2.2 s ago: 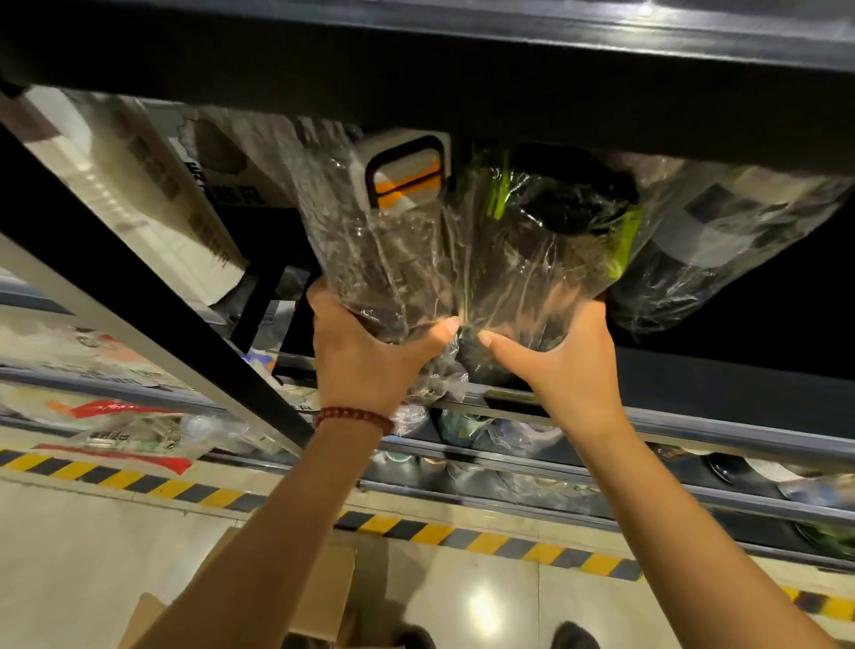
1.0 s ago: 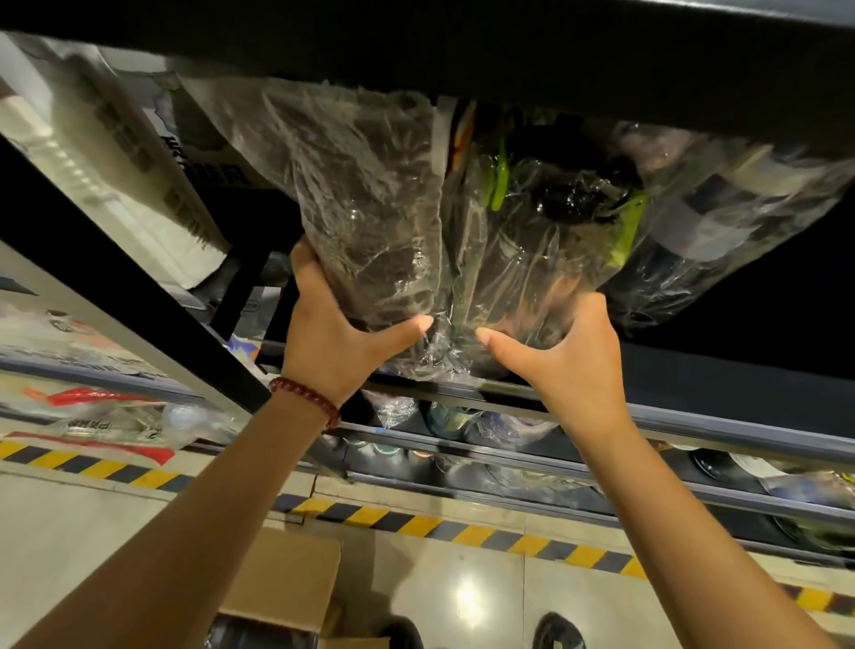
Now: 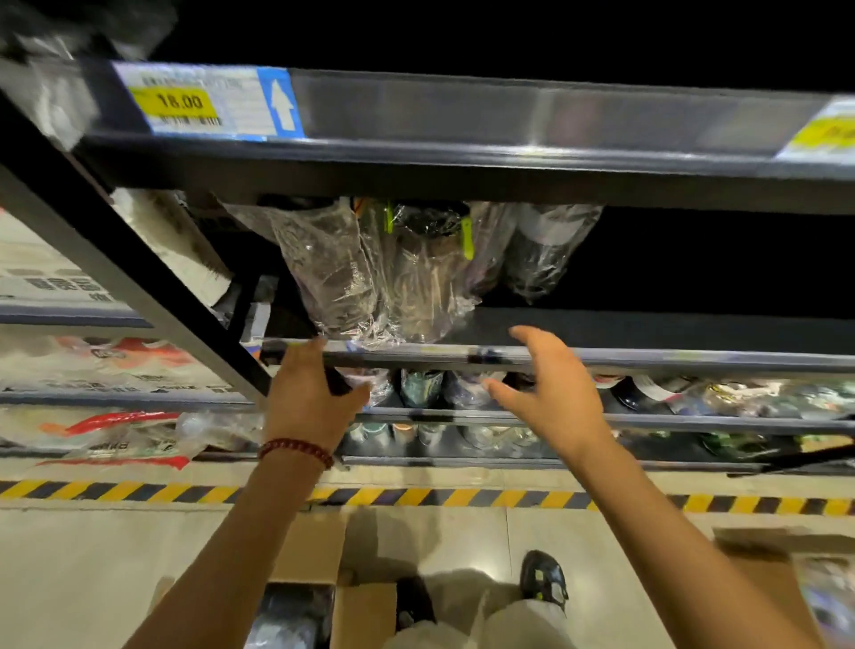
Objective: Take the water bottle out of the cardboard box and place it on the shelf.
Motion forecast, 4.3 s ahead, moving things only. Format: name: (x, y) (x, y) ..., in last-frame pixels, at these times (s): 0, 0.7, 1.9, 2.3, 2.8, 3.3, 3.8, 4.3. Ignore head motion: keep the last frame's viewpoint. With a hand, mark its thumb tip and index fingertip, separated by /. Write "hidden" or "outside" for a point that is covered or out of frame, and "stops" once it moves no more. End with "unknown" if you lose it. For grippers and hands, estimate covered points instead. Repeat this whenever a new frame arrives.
blue bottle with red Fashion label: hidden outside outside outside outside (844, 609) outside outside
left hand: (368, 380)/(322, 333) outside outside outside outside outside outside outside
right hand: (483, 376)/(509, 323) outside outside outside outside outside outside outside

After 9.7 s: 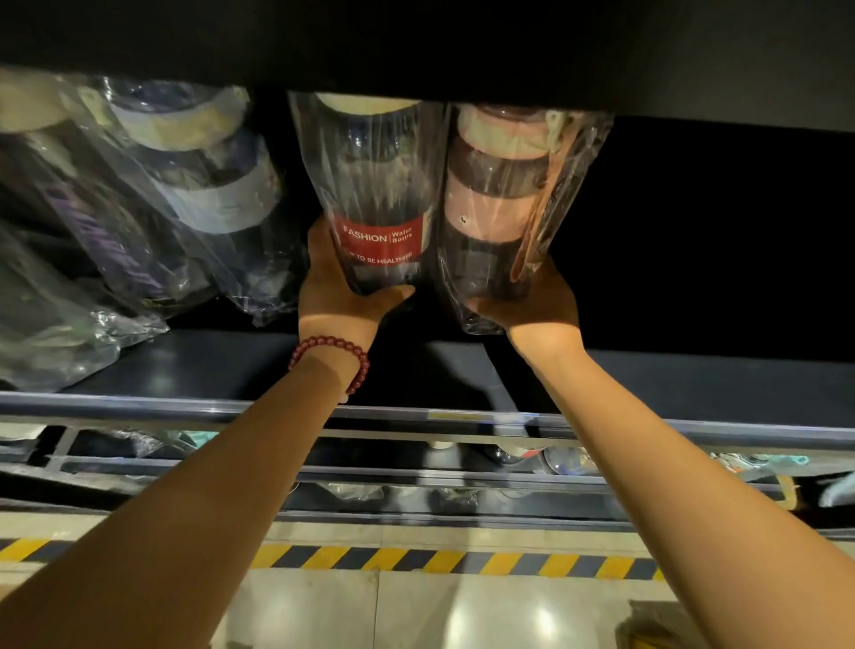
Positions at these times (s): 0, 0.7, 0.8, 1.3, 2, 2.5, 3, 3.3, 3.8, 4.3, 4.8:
blue bottle with red Fashion label: (377, 194) (372, 239) stops
large pink bottle with strap: (497, 214) (511, 238) stops
left hand: (414, 292)/(336, 228) (419, 546)/(389, 424) outside/(456, 544) unknown
right hand: (463, 292)/(507, 246) (605, 563)/(628, 464) outside/(686, 625) unknown

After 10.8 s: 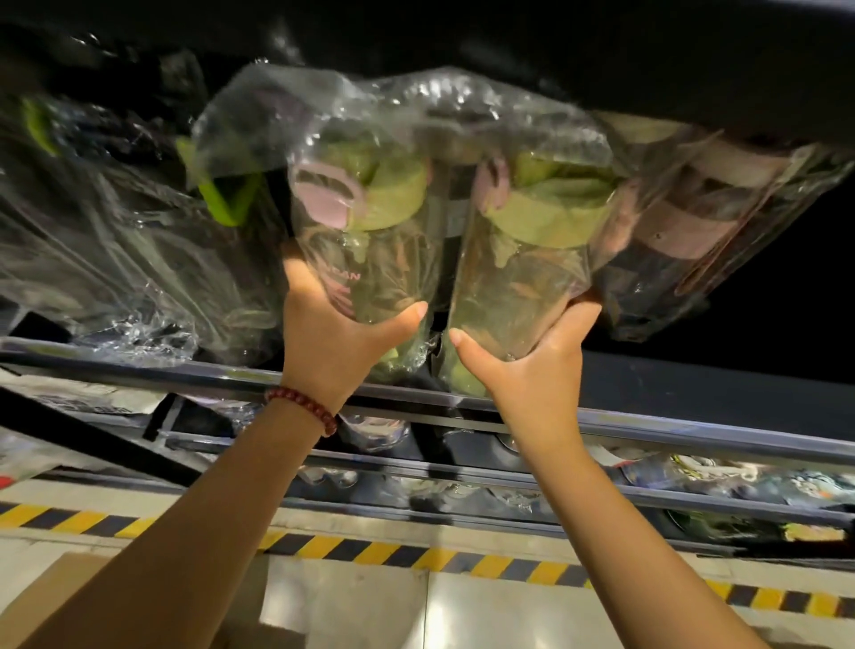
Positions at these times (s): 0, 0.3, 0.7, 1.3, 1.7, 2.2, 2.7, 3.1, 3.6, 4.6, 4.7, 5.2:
green bottle with pink latch: (371, 261) (365, 266) (364, 270) (355, 266) (355, 260) (376, 261) (399, 261) (383, 254) (367, 265) (344, 261) (343, 270) (343, 270)
green bottle with pink latch: (524, 268) (526, 274) (509, 271) (481, 271) (483, 270) (522, 279) (518, 288) (524, 279) (515, 276) (474, 277) (456, 311) (456, 311)
left hand: (421, 313)/(343, 270) (417, 318)/(330, 263) (403, 342)/(324, 284) (403, 330)/(310, 280) (404, 326)/(331, 271) (438, 317)/(338, 279) (425, 341)/(367, 284) (443, 311)/(337, 289) (406, 322)/(325, 275) (393, 333)/(302, 268) (385, 349)/(295, 267) outside
right hand: (448, 333)/(536, 304) (451, 348)/(526, 320) (432, 350)/(500, 326) (415, 349)/(484, 319) (419, 347)/(487, 318) (445, 351)/(513, 316) (450, 353)/(518, 318) (446, 355)/(518, 311) (443, 351)/(514, 313) (414, 356)/(482, 321) (430, 363)/(491, 314) outside

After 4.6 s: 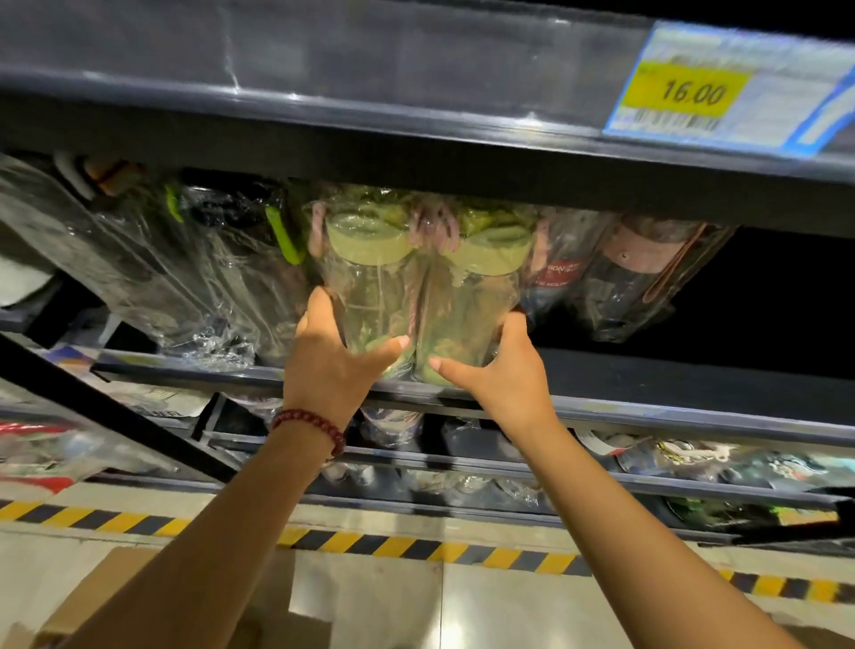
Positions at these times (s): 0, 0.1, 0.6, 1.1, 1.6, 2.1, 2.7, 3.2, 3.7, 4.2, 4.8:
green bottle with pink latch: (474, 292) (461, 320) (461, 320) (461, 320) hidden hidden hidden hidden hidden hidden hidden
left hand: (412, 338)/(337, 289) (406, 351)/(333, 289) outside/(596, 560) outside outside outside outside outside outside outside outside
right hand: (429, 356)/(481, 327) (441, 361)/(488, 322) outside outside outside outside outside outside outside outside outside

